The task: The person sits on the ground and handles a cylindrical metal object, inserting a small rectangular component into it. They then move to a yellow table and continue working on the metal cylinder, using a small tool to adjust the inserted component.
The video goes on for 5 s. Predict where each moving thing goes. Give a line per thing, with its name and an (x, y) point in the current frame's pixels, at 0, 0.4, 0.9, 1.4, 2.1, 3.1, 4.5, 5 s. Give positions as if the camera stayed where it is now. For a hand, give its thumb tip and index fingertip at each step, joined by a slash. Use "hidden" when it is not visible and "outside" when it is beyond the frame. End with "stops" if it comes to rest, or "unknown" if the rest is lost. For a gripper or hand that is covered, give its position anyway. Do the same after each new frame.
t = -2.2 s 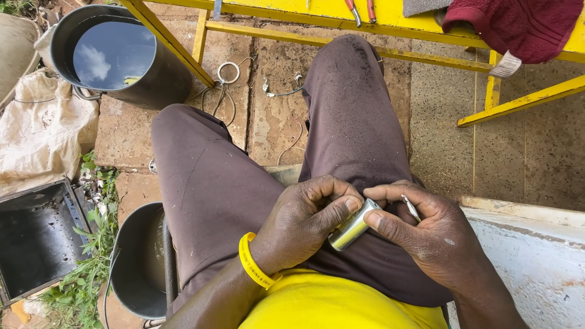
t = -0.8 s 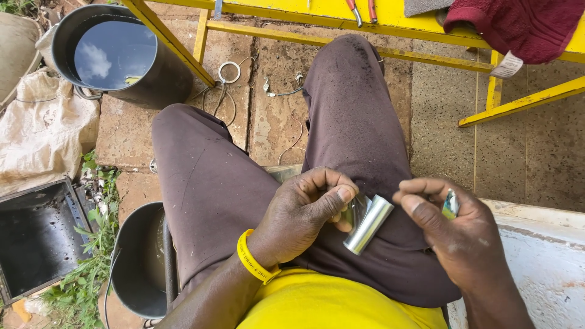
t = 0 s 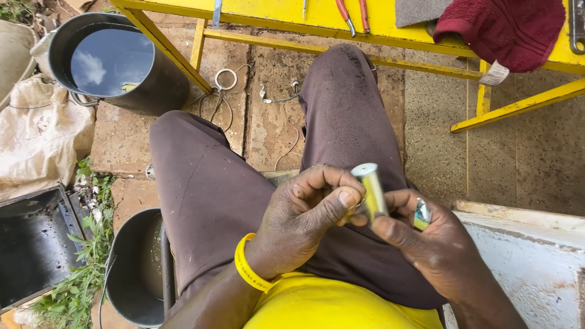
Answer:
shiny metal cylinder roll: (371, 192) (385, 178) (389, 173) (409, 173) (406, 186) (406, 181) (392, 191) (390, 189)
small rectangular blade: (421, 214) (432, 199) (434, 195) (438, 189) (436, 188) (437, 187) (433, 197) (432, 196)
clear plastic film strip: (358, 208) (357, 181) (354, 175) (363, 178) (378, 207) (363, 192) (366, 184) (365, 185)
left hand: (349, 200)/(357, 192) (339, 171)/(345, 165) (324, 165)/(329, 158) (325, 167)/(330, 158) (350, 192)/(360, 185) (322, 179)/(332, 171) (367, 204)/(348, 200) (366, 198)/(350, 190)
right hand: (384, 228)/(373, 211) (409, 203)/(391, 192) (417, 199)/(396, 176) (435, 192)/(406, 175) (435, 195)/(398, 182) (431, 184)/(388, 181) (416, 203)/(394, 175) (405, 205)/(390, 180)

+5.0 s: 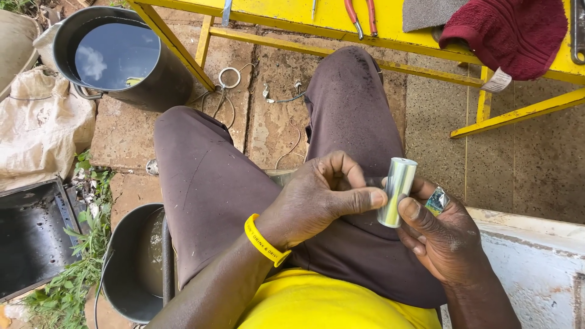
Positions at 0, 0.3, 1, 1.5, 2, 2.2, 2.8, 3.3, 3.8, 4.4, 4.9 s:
shiny metal cylinder roll: (397, 192) (412, 187) (388, 177) (386, 179) (393, 177) (398, 180) (403, 184) (417, 183) (413, 188) (421, 202) (424, 208)
small rectangular blade: (437, 201) (450, 196) (436, 200) (435, 201) (436, 201) (443, 195) (442, 190) (451, 184) (446, 179) (460, 188) (450, 187)
clear plastic film strip: (373, 187) (388, 183) (398, 223) (370, 201) (359, 183) (365, 187) (378, 188) (382, 189) (380, 193) (373, 201) (374, 207)
left hand: (374, 200)/(358, 191) (330, 190)/(337, 239) (386, 191)/(362, 137) (355, 186)/(373, 177) (380, 200)/(379, 184) (377, 191)/(380, 189) (371, 191)/(373, 192) (364, 189)/(366, 191) (365, 198)/(368, 199) (349, 196)/(353, 198) (349, 201)/(351, 203)
right hand: (410, 209)/(396, 184) (427, 200)/(407, 174) (390, 209)/(396, 181) (381, 204)/(396, 180) (395, 202)/(395, 175) (413, 195)/(400, 176) (416, 192)/(395, 175) (443, 184)/(403, 162) (426, 186)/(402, 172) (446, 203)/(420, 159) (425, 199)/(408, 175)

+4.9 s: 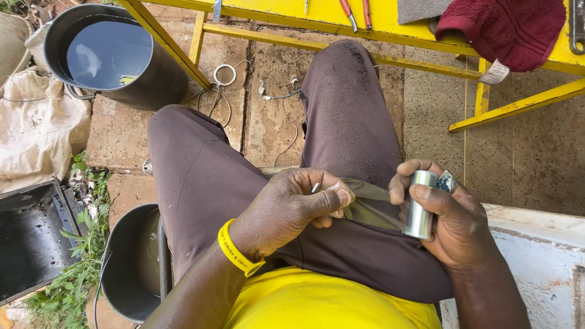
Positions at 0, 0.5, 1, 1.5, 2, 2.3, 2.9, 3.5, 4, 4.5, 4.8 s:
shiny metal cylinder roll: (420, 205) (429, 219) (415, 230) (405, 211) (408, 216) (417, 226) (435, 218) (429, 209) (439, 207) (416, 208) (412, 201)
small rectangular blade: (446, 183) (450, 189) (448, 193) (467, 194) (444, 197) (437, 199) (450, 191) (446, 183) (459, 181) (456, 185) (454, 180)
clear plastic film strip: (370, 205) (379, 210) (373, 216) (364, 201) (365, 205) (369, 209) (361, 199) (359, 196) (346, 189) (310, 171) (289, 149)
left hand: (344, 199)/(347, 201) (346, 192)/(347, 195) (342, 191)/(346, 196) (339, 186)/(342, 192) (336, 185)/(340, 191) (336, 177)/(340, 184) (318, 169)/(320, 173) (309, 172)/(312, 175) (291, 168)/(298, 172) (256, 144)/(263, 151) (271, 152)/(275, 140)
right hand: (421, 195)/(404, 171) (436, 209)/(394, 166) (431, 207)/(410, 197) (431, 179)/(436, 188) (414, 205)/(395, 188) (425, 208)/(385, 191) (449, 195)/(397, 183) (432, 194)/(403, 174) (453, 193)/(418, 159) (455, 198)/(430, 175) (445, 193)/(421, 167)

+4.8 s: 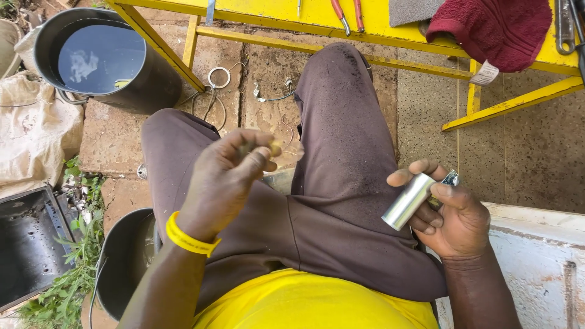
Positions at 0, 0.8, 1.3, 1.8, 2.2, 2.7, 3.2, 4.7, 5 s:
shiny metal cylinder roll: (409, 201) (374, 164) (372, 167) (348, 147) (349, 139) (346, 143) (349, 145) (337, 165) (336, 169)
small rectangular blade: (450, 179) (424, 145) (425, 149) (419, 152) (417, 153) (413, 155) (415, 156) (404, 167) (406, 166)
clear plastic film strip: (285, 151) (243, 188) (200, 190) (242, 201) (273, 155) (247, 159) (197, 152) hidden hidden
left hand: (267, 154)/(271, 142) (250, 130)/(288, 137) (210, 127)/(251, 158) (286, 161)/(287, 108) (294, 169)/(286, 123) (266, 156)/(261, 120) (245, 154)/(248, 132) (328, 183)/(331, 151) (333, 186)/(336, 154)
right hand: (440, 192)/(417, 167) (402, 149)/(387, 136) (392, 154)/(385, 141) (381, 160)/(374, 138) (378, 166)/(374, 138) (373, 169)/(373, 140) (377, 166)/(375, 139) (364, 184)/(361, 148) (370, 176)/(367, 155)

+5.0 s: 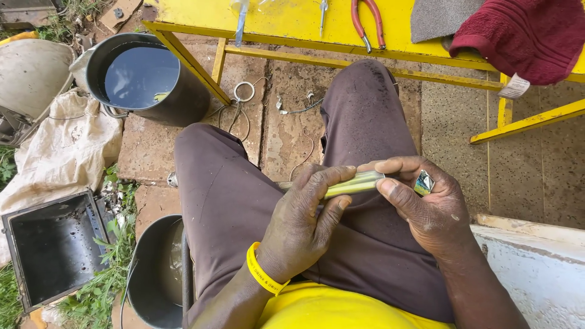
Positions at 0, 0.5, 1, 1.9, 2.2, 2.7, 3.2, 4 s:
shiny metal cylinder roll: (352, 185) (353, 182) (354, 183) (351, 188) (340, 187) (310, 151) (303, 83) (305, 81)
small rectangular blade: (423, 183) (422, 179) (407, 185) (408, 182) (391, 187) (403, 159) (440, 162) (432, 153)
left hand: (349, 202)/(352, 171) (345, 201)/(350, 171) (346, 207)/(354, 177) (343, 213)/(340, 177) (332, 200)/(332, 171) (297, 129)/(324, 126) (293, 85)/(308, 68) (303, 79)/(313, 63)
right hand: (387, 192)/(383, 171) (391, 181)/(380, 168) (381, 185)/(382, 187) (373, 195)/(368, 175) (365, 191)/(360, 195) (379, 160)/(370, 166) (420, 161)/(412, 165) (412, 157)/(406, 148)

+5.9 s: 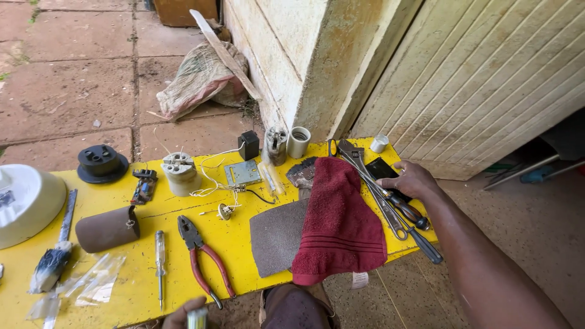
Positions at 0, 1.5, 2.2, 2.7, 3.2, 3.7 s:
shiny metal cylinder roll: (197, 319) (222, 136) (332, 87) (340, 78) (347, 79) (350, 83)
small rectangular blade: hidden hidden (373, 69) (382, 73) (385, 67) (386, 67)
left hand: outside/(204, 298) (228, 133)/(234, 131) (317, 66)/(341, 58) (329, 60)/(357, 59) (327, 52)/(365, 50) (334, 58)/(362, 55)
right hand: (378, 186)/(395, 167) (245, 106)/(241, 108) (371, 79)/(367, 71) (382, 83)/(379, 73) (384, 77)/(383, 67) (391, 72)/(399, 44)

